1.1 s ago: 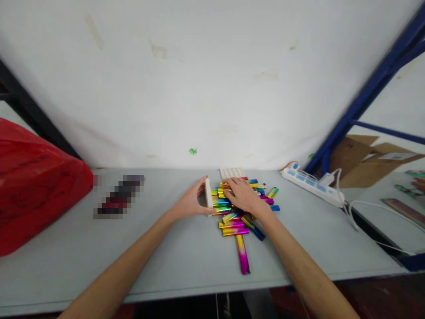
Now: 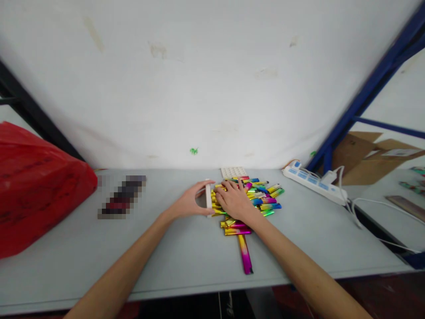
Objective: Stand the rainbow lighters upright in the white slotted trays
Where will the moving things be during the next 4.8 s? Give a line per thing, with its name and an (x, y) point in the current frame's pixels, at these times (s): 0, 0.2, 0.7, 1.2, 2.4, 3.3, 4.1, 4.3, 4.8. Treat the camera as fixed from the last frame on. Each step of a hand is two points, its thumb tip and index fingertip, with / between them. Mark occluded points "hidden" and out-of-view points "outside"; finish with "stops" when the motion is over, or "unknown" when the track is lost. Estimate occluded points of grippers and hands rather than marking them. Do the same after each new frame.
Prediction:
white slotted tray: (209, 197) (203, 195) (194, 182) (195, 184) (204, 171) stops
white slotted tray: (234, 173) (234, 173) (234, 173) (234, 173) (223, 164) (206, 199) (209, 197) stops
left hand: (213, 213)/(215, 183) (209, 211)/(210, 181) (198, 192)/(191, 180) (188, 191)/(191, 186) (211, 171)/(209, 173) (194, 207)/(186, 209) (197, 209)/(197, 190) (198, 207)/(197, 192) (200, 206)/(198, 192)
right hand: (217, 195)/(216, 191) (215, 195)/(214, 190) (221, 188)/(220, 185) (232, 183)/(230, 182) (232, 182)/(232, 183) (253, 175)/(249, 175) (274, 177)/(272, 179) (264, 186)/(266, 186) (270, 179)/(270, 178)

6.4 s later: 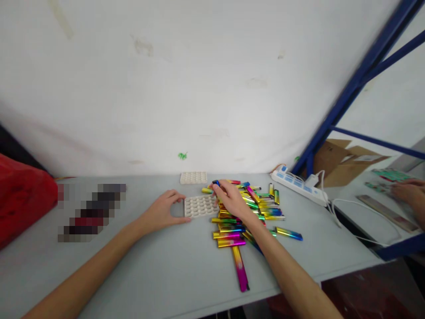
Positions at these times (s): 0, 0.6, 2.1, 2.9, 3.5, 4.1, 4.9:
blue and gold lighter: (216, 185) (191, 194) (185, 194) stops
blue and gold lighter: (253, 241) hidden (253, 240) (241, 190) (209, 192) (208, 192) (198, 196)
right hand: (213, 185)/(213, 194) (190, 194)/(198, 199) (259, 244)/(259, 236) (240, 180)/(237, 182) (199, 187)/(211, 199) (197, 189)/(209, 200) (192, 193)/(200, 200)

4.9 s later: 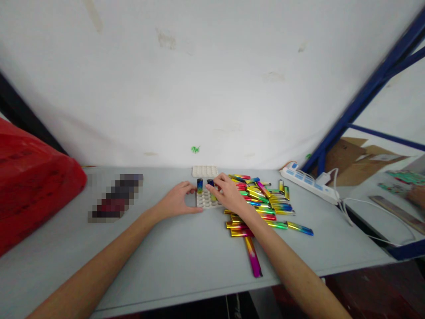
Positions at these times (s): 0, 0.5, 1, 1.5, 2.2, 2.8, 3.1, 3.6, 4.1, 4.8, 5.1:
blue and gold lighter: (211, 187) (202, 188) (199, 188) stops
magenta and gold lighter: (253, 257) (253, 257) (253, 257) (252, 254) (260, 208) (218, 182) (221, 186) (218, 185) (206, 191) (200, 193) (200, 193)
right hand: (206, 185)/(213, 191) (200, 191)/(206, 193) (204, 190)/(210, 191) (250, 261)/(259, 257) (258, 209)/(258, 208) (211, 180)/(215, 189) (210, 180)/(220, 194) (209, 182)/(216, 192) (202, 189)/(209, 196) (219, 195)/(221, 198) (245, 233)/(242, 230)

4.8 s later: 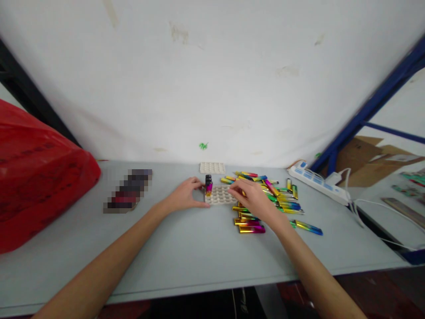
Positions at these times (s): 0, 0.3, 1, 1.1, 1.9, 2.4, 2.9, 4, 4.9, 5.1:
magenta and gold lighter: (252, 229) (252, 229) (246, 200) (240, 185) (228, 184) (229, 185) (228, 185) (219, 190) (209, 192) (209, 192)
right hand: (228, 191)/(229, 194) (253, 229)/(250, 226) (245, 201)/(243, 198) (237, 183)/(236, 183) (217, 179)/(227, 193) (218, 181)/(225, 194) (219, 183)/(226, 194) (213, 186)/(221, 193) (227, 190)/(230, 193) (249, 215)/(248, 216)

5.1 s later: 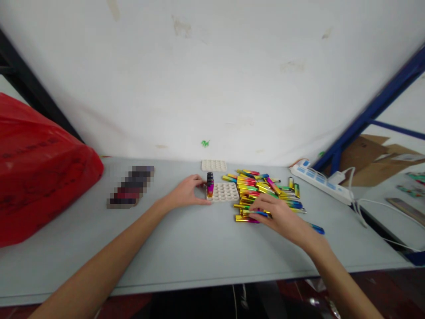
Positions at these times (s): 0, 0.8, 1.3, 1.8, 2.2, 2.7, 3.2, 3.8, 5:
magenta and gold lighter: (247, 219) (253, 210) (236, 173) (229, 186) (227, 182) (213, 191) (207, 193) stops
blue and gold lighter: (254, 213) (254, 213) (254, 213) (254, 213) (254, 213) (254, 213) (254, 213) (257, 222) (229, 179)
right hand: (251, 213)/(249, 214) (256, 214)/(252, 209) (233, 170)/(231, 175) (225, 176)/(229, 193) (225, 172)/(217, 185) (211, 189)/(215, 193) (226, 188)/(228, 189) (266, 226)/(260, 222) (227, 169)/(229, 185)

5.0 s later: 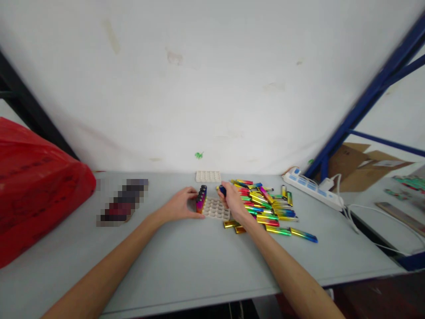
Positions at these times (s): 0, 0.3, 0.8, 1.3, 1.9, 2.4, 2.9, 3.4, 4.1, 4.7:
blue and gold lighter: (222, 191) (223, 191) (212, 190) stops
red and gold lighter: hidden hidden hidden hidden (240, 187) (241, 182) (232, 186) (229, 189) (213, 196) (210, 197)
right hand: (220, 180)/(223, 196) (220, 179)/(221, 197) (211, 188)/(213, 187) (217, 191)/(216, 183) (241, 192)/(240, 192) (242, 179)/(241, 180) (224, 182)/(228, 194) (222, 185)/(226, 197) (210, 196)/(215, 200) (208, 199)/(216, 200)

